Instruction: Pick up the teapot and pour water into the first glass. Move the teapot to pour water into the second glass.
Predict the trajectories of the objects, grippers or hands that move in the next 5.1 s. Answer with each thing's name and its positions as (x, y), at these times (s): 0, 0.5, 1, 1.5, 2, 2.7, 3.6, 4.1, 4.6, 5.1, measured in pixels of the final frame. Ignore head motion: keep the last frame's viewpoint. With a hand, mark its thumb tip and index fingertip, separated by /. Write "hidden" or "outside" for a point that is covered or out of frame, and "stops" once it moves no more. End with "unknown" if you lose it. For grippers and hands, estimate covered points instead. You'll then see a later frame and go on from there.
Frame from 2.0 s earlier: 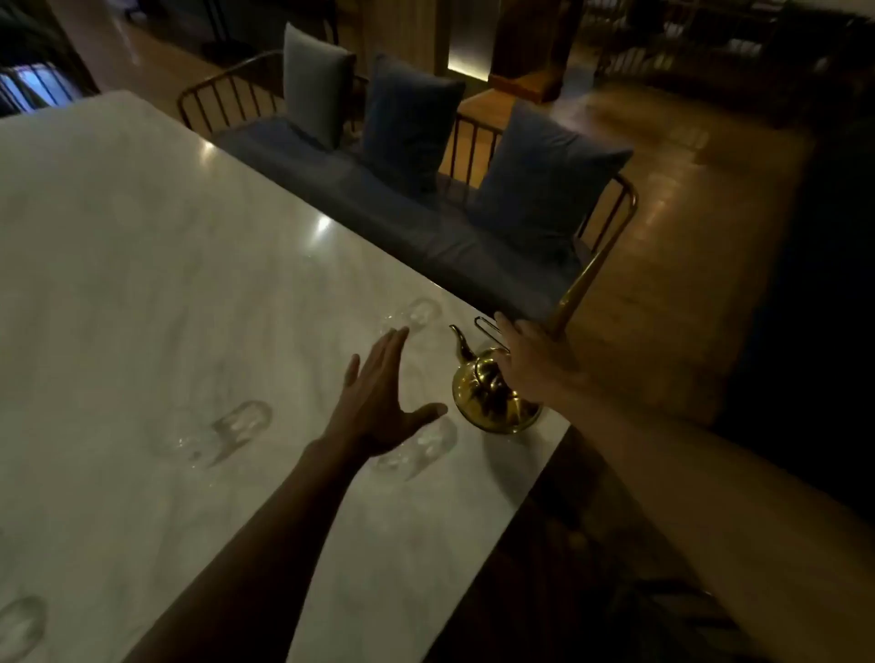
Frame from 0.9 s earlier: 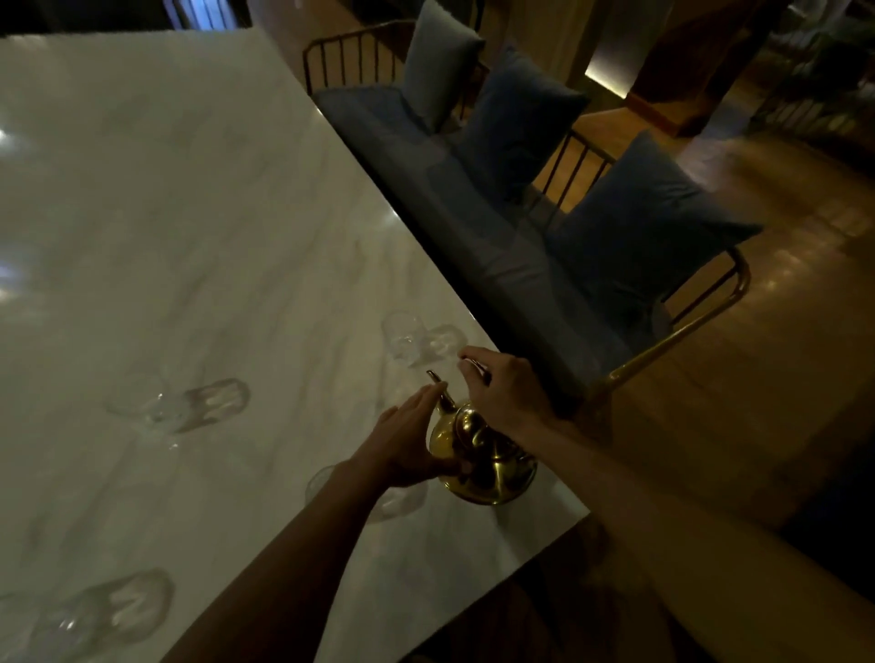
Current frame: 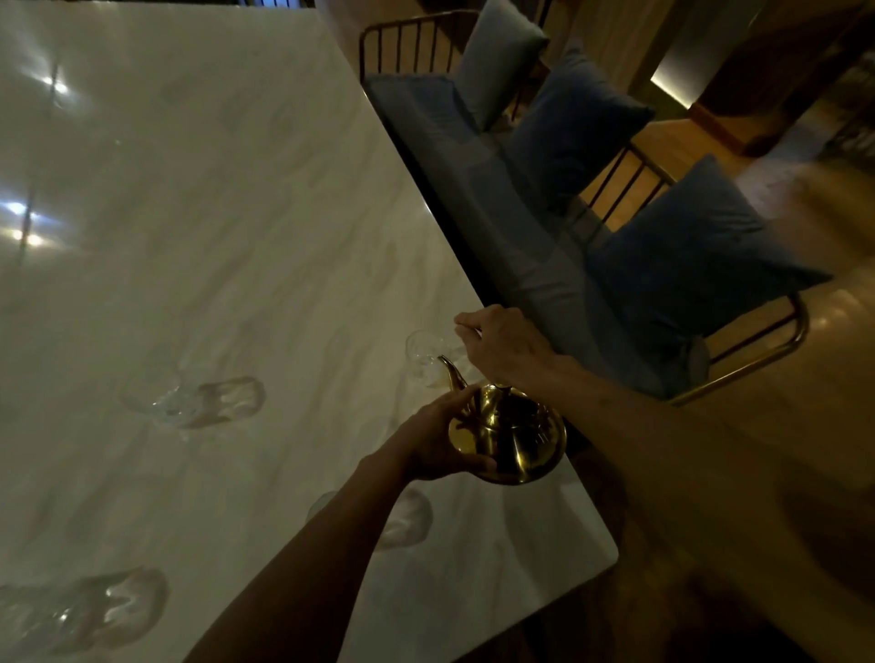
gold metal teapot: (507, 432) (502, 419) (503, 420) (503, 419) (504, 424) (504, 432) (524, 501) (510, 578) (492, 567) (486, 566)
left hand: (494, 459)/(492, 380) (487, 448)/(486, 373) (486, 445)/(484, 373) (487, 442)/(484, 368) (488, 449)/(486, 375) (492, 455)/(494, 381) (513, 531)/(475, 443) (520, 621)/(450, 535) (498, 620)/(412, 539) (498, 629)/(410, 541)
right hand: (461, 324)/(461, 325) (447, 314)/(443, 316) (448, 315)/(446, 326) (449, 313)/(452, 336) (449, 314)/(455, 332) (461, 317)/(466, 342) (458, 417)/(439, 384) (389, 544)/(379, 527) (346, 541)/(355, 527) (333, 538)/(346, 518)

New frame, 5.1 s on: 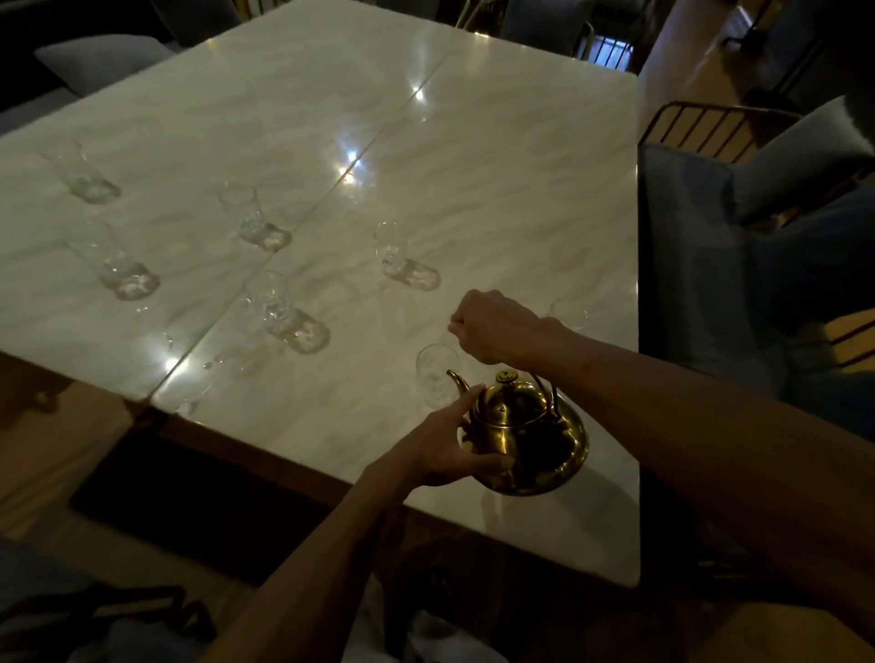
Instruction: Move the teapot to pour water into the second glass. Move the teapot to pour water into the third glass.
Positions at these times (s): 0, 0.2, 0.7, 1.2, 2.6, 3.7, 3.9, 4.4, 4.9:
gold metal teapot: (524, 435) (527, 434) (532, 431) (536, 430) (527, 371) (423, 240) stops
left hand: (509, 461)/(483, 382) (511, 458)/(484, 382) (515, 454)/(489, 380) (518, 453)/(488, 379) (516, 399)/(497, 314) (410, 256)/(415, 217) (408, 258)/(415, 220) stops
right hand: (449, 323)/(460, 328) (450, 324)/(462, 331) (453, 325)/(464, 327) (452, 324)/(464, 322) (485, 243)/(479, 246) (388, 150)/(393, 159) (386, 159)/(394, 167) (388, 168)/(396, 179) (387, 173)/(395, 181)

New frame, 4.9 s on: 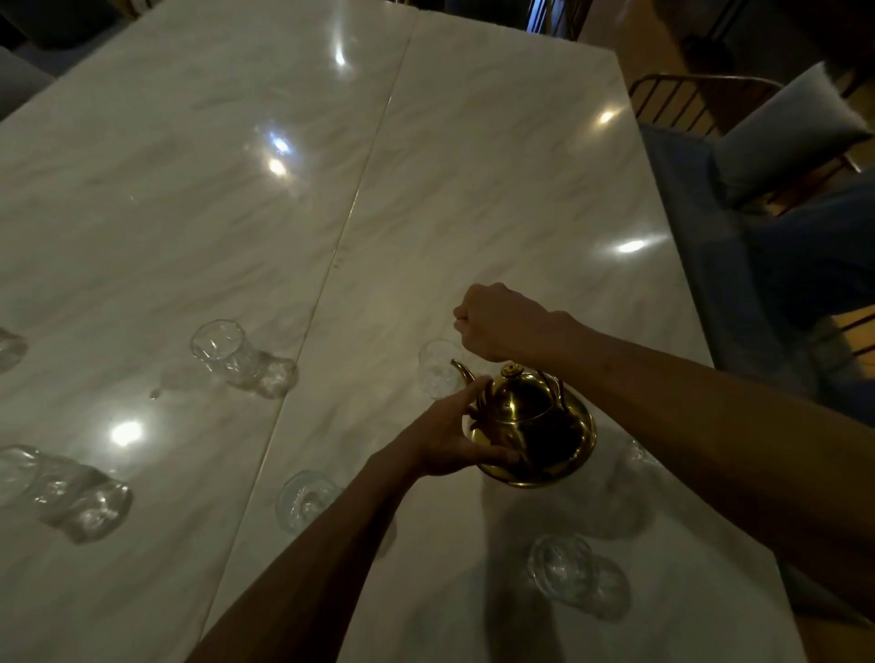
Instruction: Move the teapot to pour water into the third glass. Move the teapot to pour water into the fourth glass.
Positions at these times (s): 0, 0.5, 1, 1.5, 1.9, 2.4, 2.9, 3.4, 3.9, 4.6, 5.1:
gold metal teapot: (530, 425) (532, 426) (532, 427) (535, 431) (530, 437) (523, 456) (472, 559) (433, 588) (430, 573) stops
left hand: (512, 453)/(496, 377) (511, 456)/(492, 377) (513, 456)/(492, 376) (513, 459)/(495, 377) (512, 464)/(495, 381) (510, 483)/(489, 384) (463, 590)/(409, 488) (429, 637)/(358, 527) (426, 627)/(359, 525) stops
right hand: (457, 321)/(463, 323) (460, 322)/(469, 329) (462, 322)/(473, 331) (464, 323)/(477, 332) (473, 319)/(483, 330) (488, 324)/(474, 303) (356, 459)/(355, 444) (292, 517)/(304, 497) (281, 512)/(297, 477) (282, 506)/(295, 472) (282, 505)/(297, 487)

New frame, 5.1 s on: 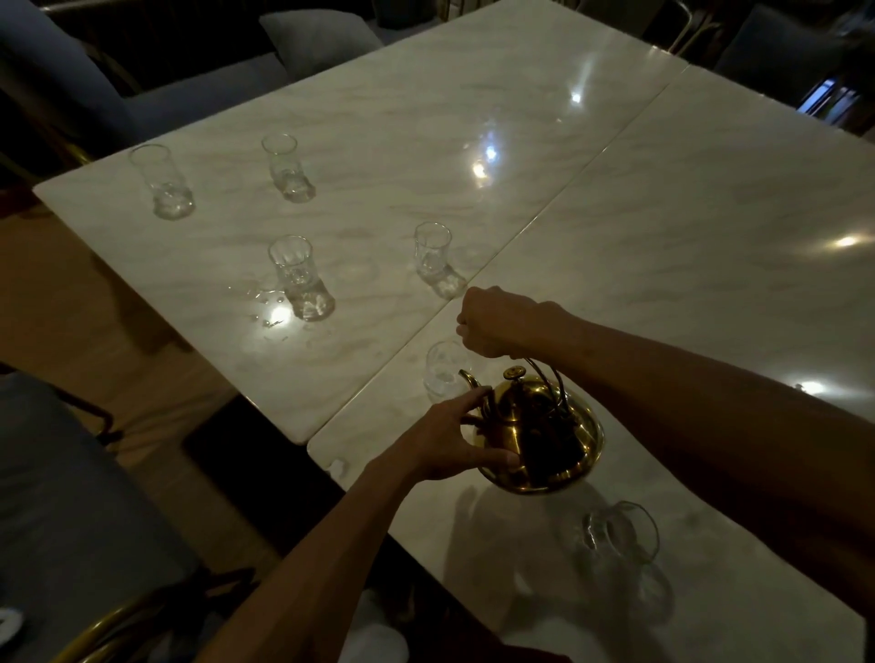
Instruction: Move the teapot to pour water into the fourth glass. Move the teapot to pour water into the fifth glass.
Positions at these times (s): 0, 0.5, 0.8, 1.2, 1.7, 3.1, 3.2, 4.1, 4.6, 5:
gold metal teapot: (536, 429) (533, 426) (538, 425) (554, 424) (545, 453) (486, 262) (483, 259) (478, 251) stops
left hand: (515, 455)/(490, 383) (512, 453)/(487, 381) (516, 449)/(491, 376) (534, 455)/(505, 367) (524, 478)/(520, 387) (467, 282)/(468, 235) (464, 277)/(465, 233) (456, 266)/(460, 232) (455, 264)/(461, 230) (456, 261)/(463, 225)
right hand: (460, 327)/(470, 325) (459, 330)/(467, 330) (468, 320)/(476, 311) (484, 306)/(493, 297) (525, 332)/(514, 323) (447, 169)/(455, 172) (443, 171)/(451, 176) (434, 179)/(443, 180) (434, 177)/(440, 173) (439, 169)/(450, 172)

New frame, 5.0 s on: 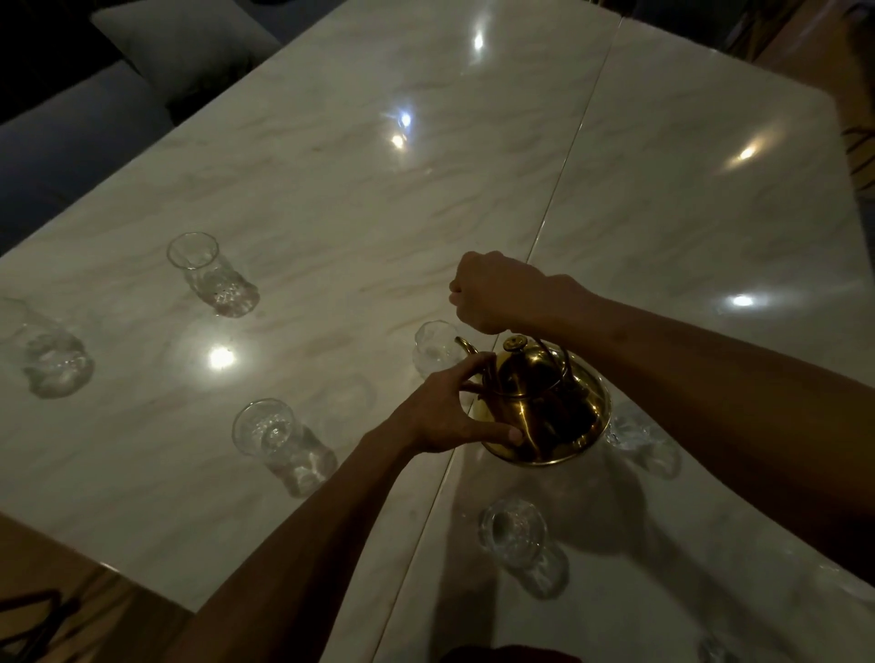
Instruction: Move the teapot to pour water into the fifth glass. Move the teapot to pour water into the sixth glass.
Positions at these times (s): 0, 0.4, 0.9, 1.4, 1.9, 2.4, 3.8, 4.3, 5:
gold metal teapot: (540, 399) (540, 407) (515, 411) (513, 436) (525, 519) (436, 584) (322, 533) (322, 537) (331, 537)
left hand: (516, 432)/(495, 352) (518, 441)/(498, 359) (498, 441)/(481, 361) (493, 462)/(497, 373) (511, 547)/(493, 428) (429, 621)/(389, 479) (283, 588)/(297, 464) (276, 589)/(293, 465) (273, 596)/(290, 457)
right hand: (455, 295)/(468, 292) (456, 301)/(466, 286) (461, 308)/(465, 311) (502, 317)/(493, 306) (492, 396)/(481, 365) (313, 477)/(318, 445) (206, 411)/(236, 387) (206, 408)/(228, 394) (209, 391)/(227, 374)

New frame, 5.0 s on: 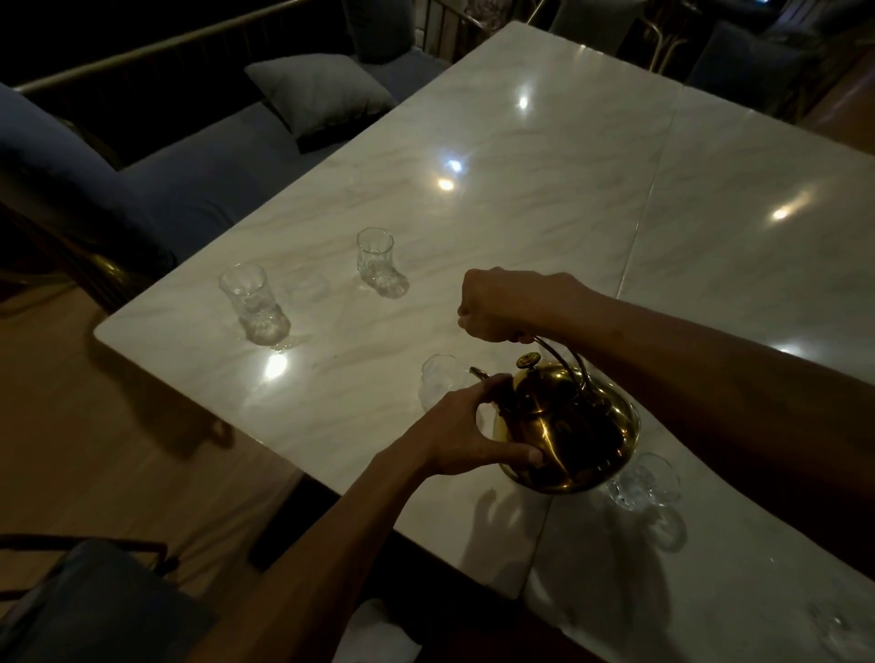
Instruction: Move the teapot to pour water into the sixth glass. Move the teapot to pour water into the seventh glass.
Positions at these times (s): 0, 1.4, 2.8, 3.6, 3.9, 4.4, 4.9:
gold metal teapot: (562, 424) (537, 447) (421, 259) (414, 247) (418, 240) (429, 235) (432, 238)
left hand: (536, 451)/(511, 375) (520, 473)/(509, 387) (408, 279)/(404, 237) (392, 261)/(392, 232) (393, 252)/(395, 221) (401, 246)/(402, 215) (402, 247)/(403, 217)
right hand: (469, 316)/(471, 309) (509, 329)/(504, 328) (388, 187)/(379, 182) (366, 190)/(364, 181) (366, 178)/(366, 169) (371, 163)/(373, 153) (373, 168)/(377, 159)

